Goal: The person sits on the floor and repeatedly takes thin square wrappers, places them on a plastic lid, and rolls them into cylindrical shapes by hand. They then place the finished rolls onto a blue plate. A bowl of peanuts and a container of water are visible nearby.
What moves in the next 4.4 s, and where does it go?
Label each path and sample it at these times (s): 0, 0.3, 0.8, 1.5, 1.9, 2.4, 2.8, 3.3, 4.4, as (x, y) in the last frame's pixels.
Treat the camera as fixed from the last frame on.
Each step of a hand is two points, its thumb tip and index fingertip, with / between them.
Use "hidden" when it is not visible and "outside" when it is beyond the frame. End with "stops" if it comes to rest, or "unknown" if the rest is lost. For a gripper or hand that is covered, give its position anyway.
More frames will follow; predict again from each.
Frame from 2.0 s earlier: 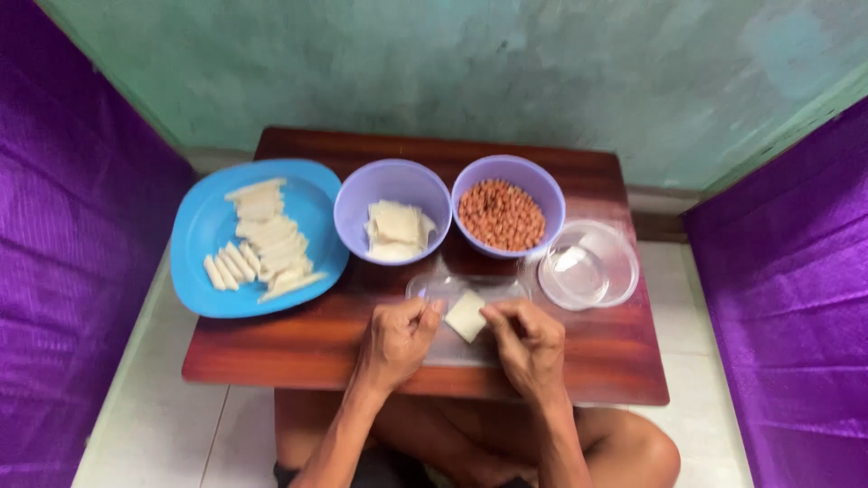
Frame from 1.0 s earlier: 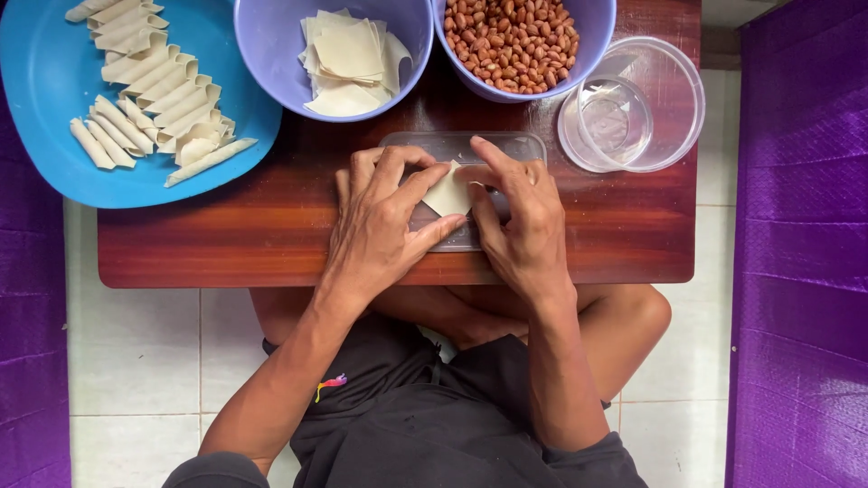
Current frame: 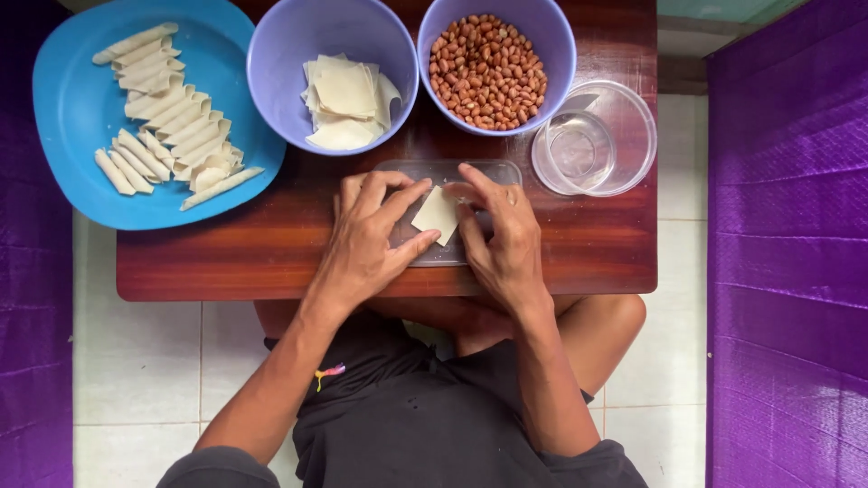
thin square pastry wrapper: (437, 216) (439, 213) (440, 215) (440, 215) (440, 215) (441, 204) stops
left hand: (438, 237)/(432, 184) (439, 238)/(433, 196) (446, 177)/(456, 150) (426, 153)/(429, 121) (417, 234)/(426, 216) (443, 245)/(441, 229) (439, 231)/(440, 223) (439, 223)/(440, 216) (434, 223)/(435, 224)
right hand: (460, 206)/(457, 162) (461, 204)/(460, 162) (513, 124)/(510, 83) (490, 91)/(467, 51) (469, 217)/(451, 169) (450, 228)/(450, 185) (450, 226)/(453, 180) (444, 232)/(446, 182) (444, 225)/(449, 181)

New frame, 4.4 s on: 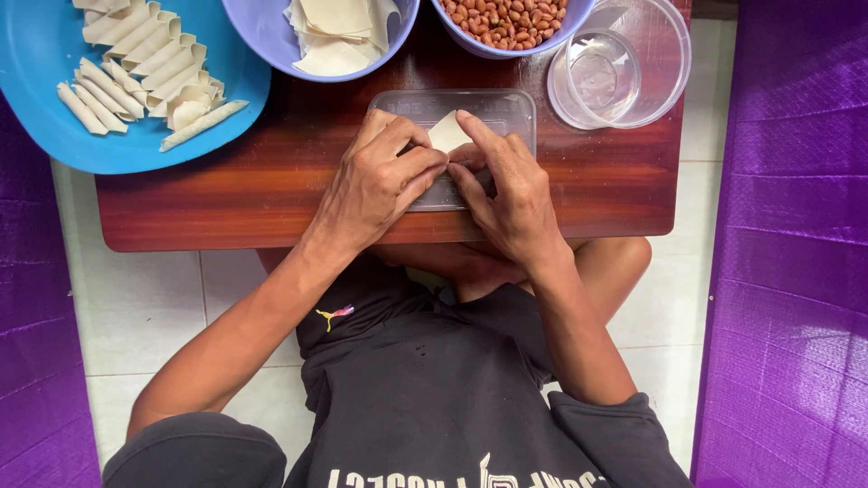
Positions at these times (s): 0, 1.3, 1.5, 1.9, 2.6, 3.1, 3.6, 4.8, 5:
thin square pastry wrapper: (448, 136) (456, 140) (458, 146) (459, 143) (457, 141) (459, 139) (459, 137) (433, 143) (428, 146)
left hand: (442, 164)/(443, 165) (452, 164)/(432, 159) (459, 163)/(435, 162) (451, 168)/(440, 159) (450, 157)/(441, 153) (450, 155)/(443, 151) (448, 147)/(445, 143) (439, 154)/(453, 177) (438, 148)/(451, 181)
right hand: (453, 166)/(460, 113) (461, 163)/(468, 112) (463, 165)/(467, 116) (467, 162)/(474, 110) (464, 153)/(467, 103) (464, 151)/(469, 101) (465, 142)/(472, 89) (441, 152)/(483, 110) (438, 158)/(478, 110)

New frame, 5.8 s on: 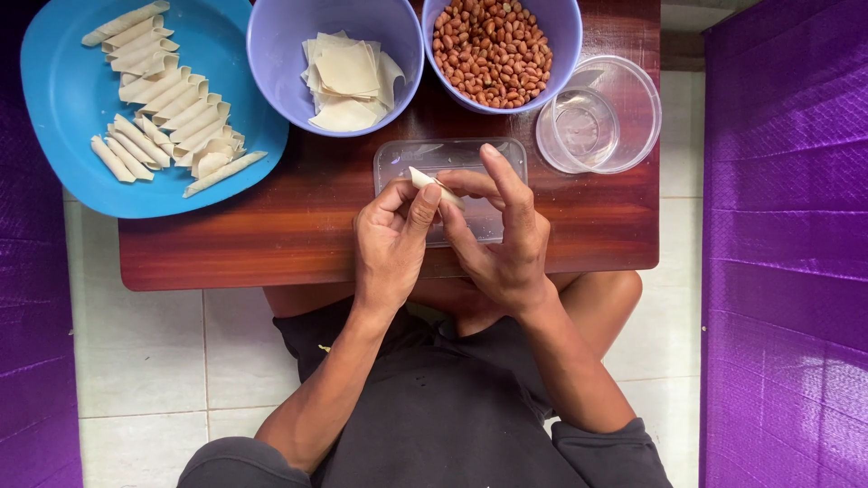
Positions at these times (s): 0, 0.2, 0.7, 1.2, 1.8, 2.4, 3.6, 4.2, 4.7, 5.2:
thin square pastry wrapper: (433, 186) (448, 182) (531, 175) (533, 175) (536, 178) (531, 177) (331, 181) (28, 143) (19, 90) (22, 93)
left hand: (444, 183)/(448, 207) (458, 186)/(462, 206) (536, 182)/(538, 195) (536, 185)/(538, 195) (541, 186)/(542, 202) (533, 180)/(534, 196) (354, 191)/(338, 181) outside (11, 128)/(1, 117) (32, 119)/(25, 117)
right hand: (443, 199)/(487, 142) (454, 199)/(503, 143) (621, 130)/(589, 142) (655, 118)/(622, 105) (607, 205)/(551, 171) (633, 208)/(575, 158) (340, 204)/(314, 124) (39, 157)/outside (29, 90)/outside (4, 88)/outside

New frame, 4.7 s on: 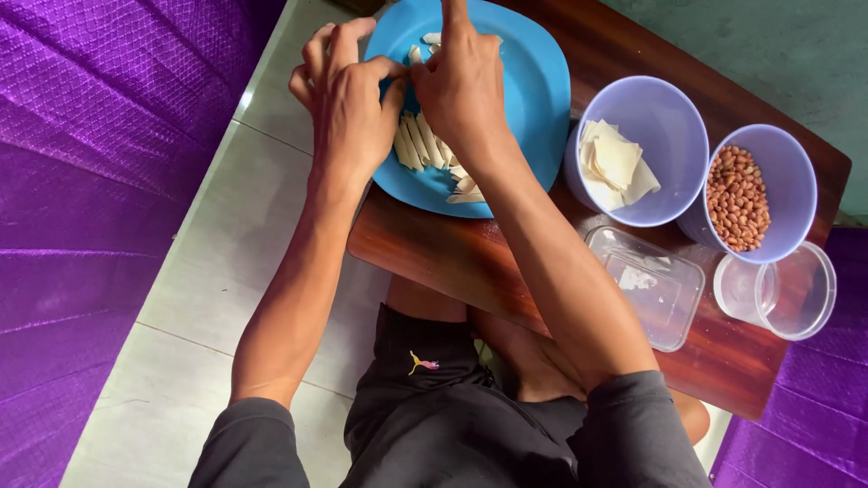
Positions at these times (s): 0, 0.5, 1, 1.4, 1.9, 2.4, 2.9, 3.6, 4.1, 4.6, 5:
thin square pastry wrapper: (415, 62) (416, 66) (427, 78) (427, 78) (425, 82) (434, 75) (434, 80) stops
thin square pastry wrapper: hidden hidden hidden hidden (626, 167) (626, 167) (626, 167) (640, 187) (720, 342) (689, 324) (660, 319)
left hand: (399, 87)/(400, 76) (412, 87)/(409, 84) (411, 91)/(413, 90) (413, 78)/(411, 76) (424, 67)/(416, 64) (431, 64)/(425, 48) (536, 112)/(543, 95) (627, 181)/(622, 186) (744, 335)/(746, 325) (678, 330)/(689, 330) (668, 335)/(673, 308)
right hand: (427, 69)/outside (429, 64)/(433, 12) (473, 47)/(490, 27) (606, 108)/(654, 43) (532, 139)/(560, 74) (507, 140)/(530, 77) (693, 171)/(760, 129) (746, 268)/(798, 239) (744, 362)/(811, 334) (721, 353)/(767, 334) (676, 340)/(724, 321)

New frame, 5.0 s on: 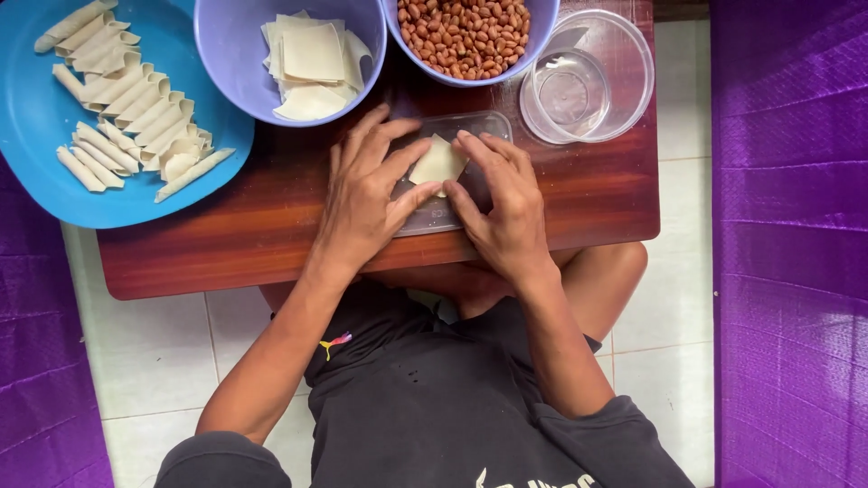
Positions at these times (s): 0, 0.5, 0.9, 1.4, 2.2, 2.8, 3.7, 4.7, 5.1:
left hand: (439, 179)/(430, 146) (442, 195)/(432, 147) (444, 204)/(434, 145) (446, 211)/(435, 147) (437, 222)/(432, 187) (432, 213)/(423, 178) (436, 244)/(438, 180) (445, 193)/(438, 147) (449, 198)/(436, 144)
right hand: (447, 179)/(459, 129) (444, 188)/(464, 121) (460, 183)/(474, 122) (466, 190)/(473, 130) (444, 213)/(461, 146) (447, 243)/(464, 169) (457, 221)/(481, 156) (460, 214)/(489, 150) (459, 209)/(490, 146)

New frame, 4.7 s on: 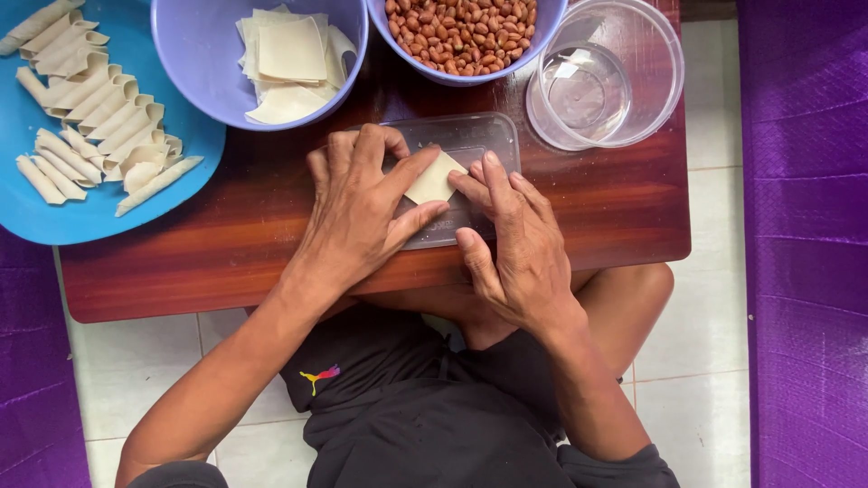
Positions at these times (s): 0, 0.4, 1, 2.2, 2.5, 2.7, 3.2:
left hand: (444, 204)/(434, 152) (448, 210)/(432, 149) (435, 224)/(439, 172) (443, 194)/(437, 160) (420, 162)/(428, 169) (431, 176)/(431, 172) (428, 171)/(431, 162)
right hand: (458, 230)/(490, 157) (457, 225)/(491, 153) (488, 220)/(534, 156) (449, 196)/(501, 113) stops

